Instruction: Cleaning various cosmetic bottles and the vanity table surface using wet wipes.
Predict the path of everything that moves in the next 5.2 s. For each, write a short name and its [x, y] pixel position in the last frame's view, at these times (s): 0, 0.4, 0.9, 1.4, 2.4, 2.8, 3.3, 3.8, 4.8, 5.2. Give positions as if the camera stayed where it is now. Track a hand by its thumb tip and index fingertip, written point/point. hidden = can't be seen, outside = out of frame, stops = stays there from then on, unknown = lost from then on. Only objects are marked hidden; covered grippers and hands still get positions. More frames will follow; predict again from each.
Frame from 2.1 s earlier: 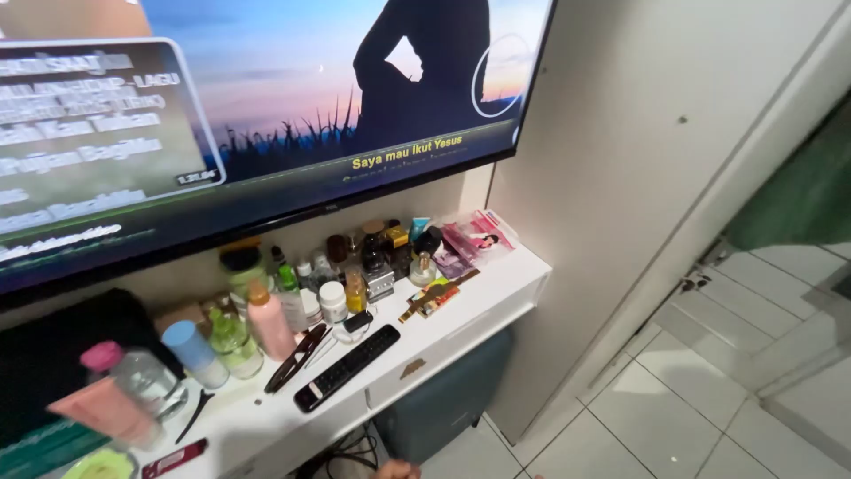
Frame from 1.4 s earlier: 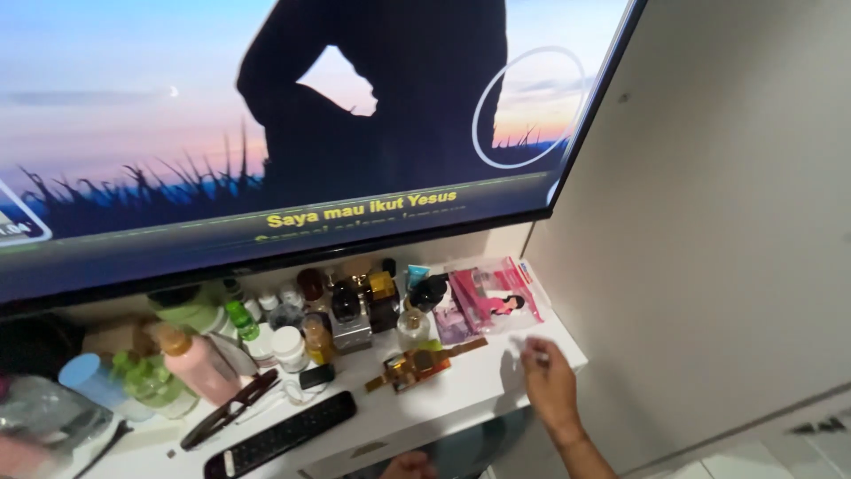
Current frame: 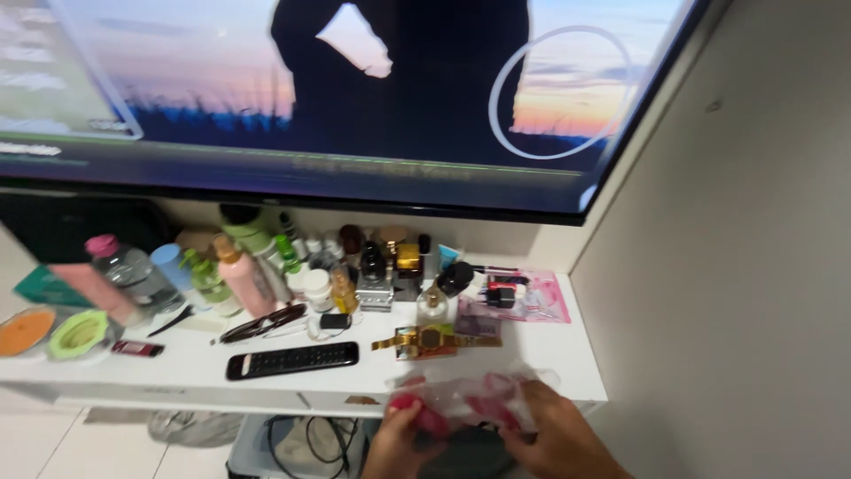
clear and pink plastic cotton packet: [465, 403] [423, 409] outside outside hidden hidden hidden hidden hidden hidden
left hand: [414, 405]/[421, 386] [372, 431]/[378, 402] outside outside unknown
right hand: [507, 430]/[504, 388] [462, 456]/[440, 427] outside outside unknown

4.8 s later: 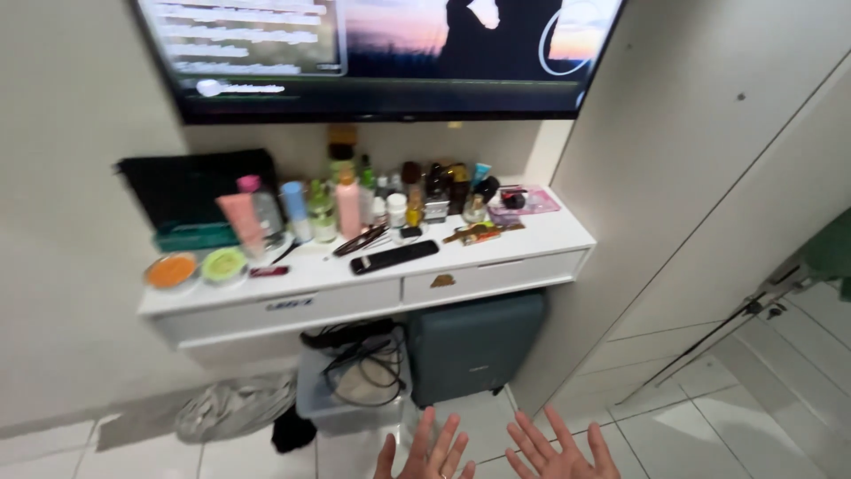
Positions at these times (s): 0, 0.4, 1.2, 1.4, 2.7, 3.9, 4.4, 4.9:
bunch of lip cosmetics and charger plugs: [513, 198] [513, 198] [501, 203] [492, 204] [502, 194] [533, 198] [519, 213] [479, 276]
left hand: [387, 435]/[432, 411] [424, 300]/[456, 286] [530, 219]/[522, 199] [524, 214]/[516, 190] [506, 182]/[497, 160] [518, 180]/[521, 181] [516, 191]/[522, 195] [438, 274]/[455, 273]
right hand: [592, 415]/[539, 396] [574, 295]/[546, 295] [521, 182]/[521, 169] [510, 188]/[508, 167] [514, 191]/[524, 178] [551, 179]/[541, 176] [524, 208]/[515, 204] [492, 253]/[472, 267]

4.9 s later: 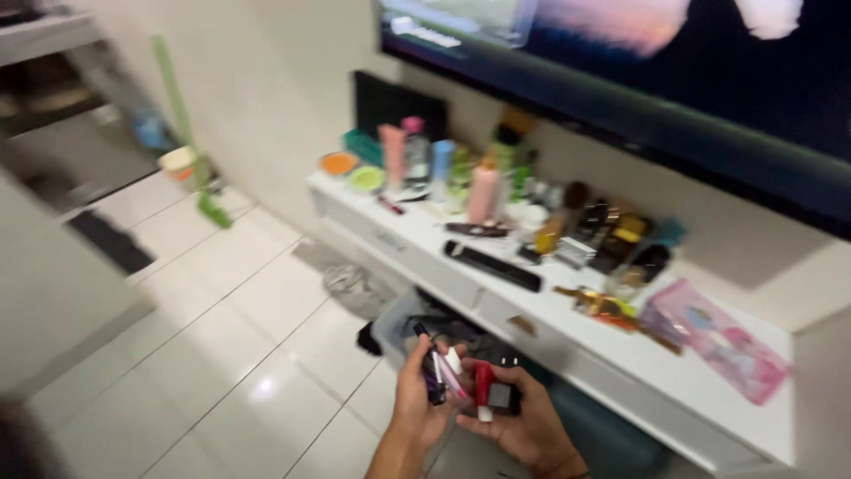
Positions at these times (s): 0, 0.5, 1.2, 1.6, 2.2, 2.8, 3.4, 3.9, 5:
bunch of lip cosmetics and charger plugs: [465, 382] outside outside outside outside outside outside hidden hidden
left hand: [420, 340]/[439, 354] outside/[157, 475] outside outside outside outside outside [156, 474]/[207, 438] [491, 307]/[519, 312]
right hand: [500, 372]/[469, 365] [271, 452]/[219, 472] outside outside outside outside [32, 416]/outside [353, 425]/[313, 418] [650, 392]/[622, 374]

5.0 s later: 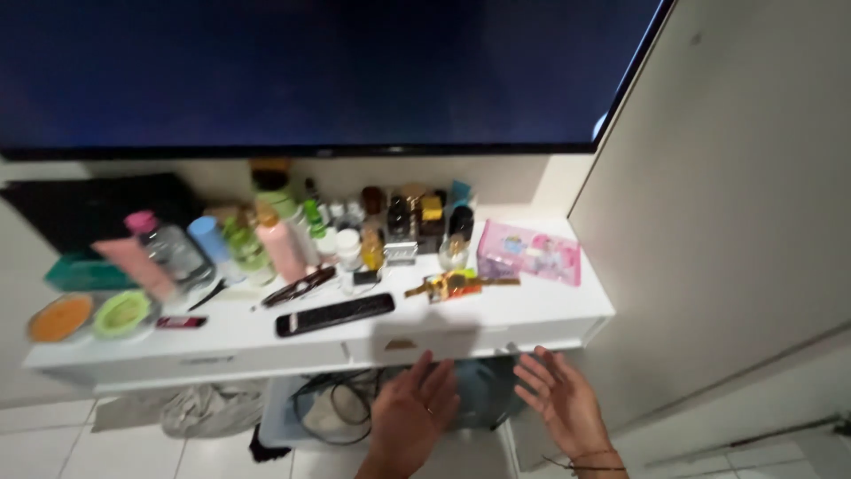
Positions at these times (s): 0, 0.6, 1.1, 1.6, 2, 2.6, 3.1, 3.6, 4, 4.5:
pink wet wipes pack: [529, 253] [535, 234] [540, 250] [538, 260] [521, 272] [526, 285] [534, 264] [527, 272] [525, 275] [552, 256]
left hand: [397, 373]/[423, 354] [509, 312]/[510, 300] [529, 267]/[536, 270] [519, 277]/[535, 277] [522, 291]/[522, 284] [522, 298]/[522, 294] [517, 268]/[524, 270] [516, 284]/[521, 286] [508, 268]/[518, 273] [554, 258]/[550, 263]
right hand: [569, 354]/[537, 347] [557, 270]/[557, 256] [569, 291]/[571, 283] [552, 282]/[568, 261] [548, 282]/[547, 286] [539, 284]/[532, 273] [549, 286]/[553, 275] [544, 292]/[550, 288] [546, 286]/[543, 289] [564, 274]/[567, 268]

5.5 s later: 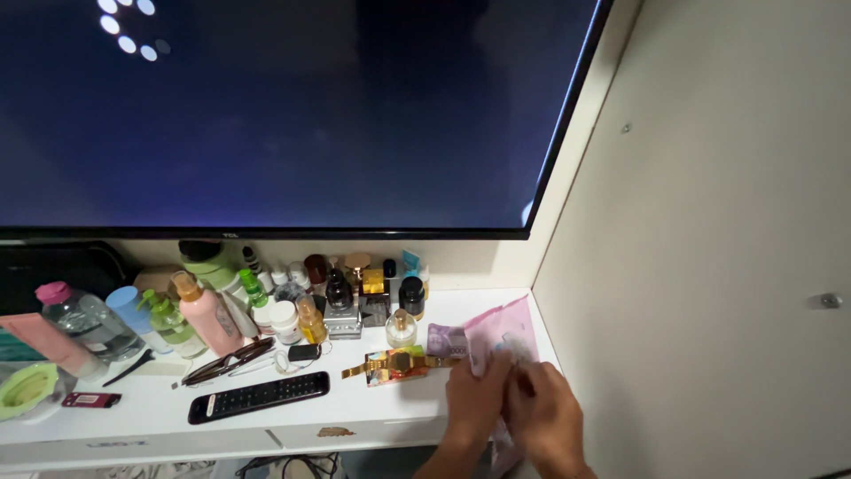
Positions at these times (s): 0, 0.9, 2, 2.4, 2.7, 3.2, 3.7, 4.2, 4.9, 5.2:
pink wet wipes pack: [505, 359] [481, 370] [487, 345] [484, 350] [487, 344] [482, 349] [482, 341] [482, 358] [490, 348] [497, 347]
left hand: [502, 353]/[501, 367] [486, 372]/[463, 354] unknown
right hand: [512, 379]/[518, 371] [503, 380]/[500, 383] [495, 368]/[502, 361] [496, 374]/[508, 348] [489, 363]/[505, 338] [487, 366]/[506, 352] [496, 353]/[501, 347] [499, 355]/[500, 350] [511, 345]/[508, 349] [517, 349]/[511, 356]

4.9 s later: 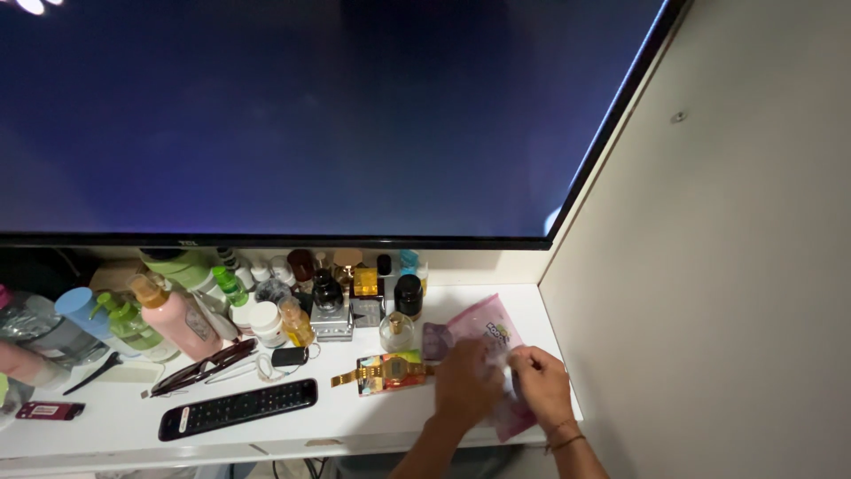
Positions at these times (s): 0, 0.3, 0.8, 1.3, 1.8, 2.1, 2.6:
pink wet wipes pack: [495, 361] [502, 360] [512, 368] [511, 371] [504, 365] [511, 370] [509, 377]
white wet wipe: hidden hidden hidden [524, 355] [591, 361] [585, 392] [475, 444]
left hand: [493, 364]/[487, 344] [515, 389]/[506, 347] [508, 384]/[503, 351] [517, 381]/[497, 352] [500, 380]/[485, 345] [523, 381]/[501, 343] [459, 426]/[467, 424]
right hand: [516, 356]/[512, 360] [523, 362]/[516, 368] [525, 364]/[524, 371] [558, 350]/[546, 357] [664, 372]/[638, 366] [659, 371]/[631, 364] [549, 385]/[545, 380]

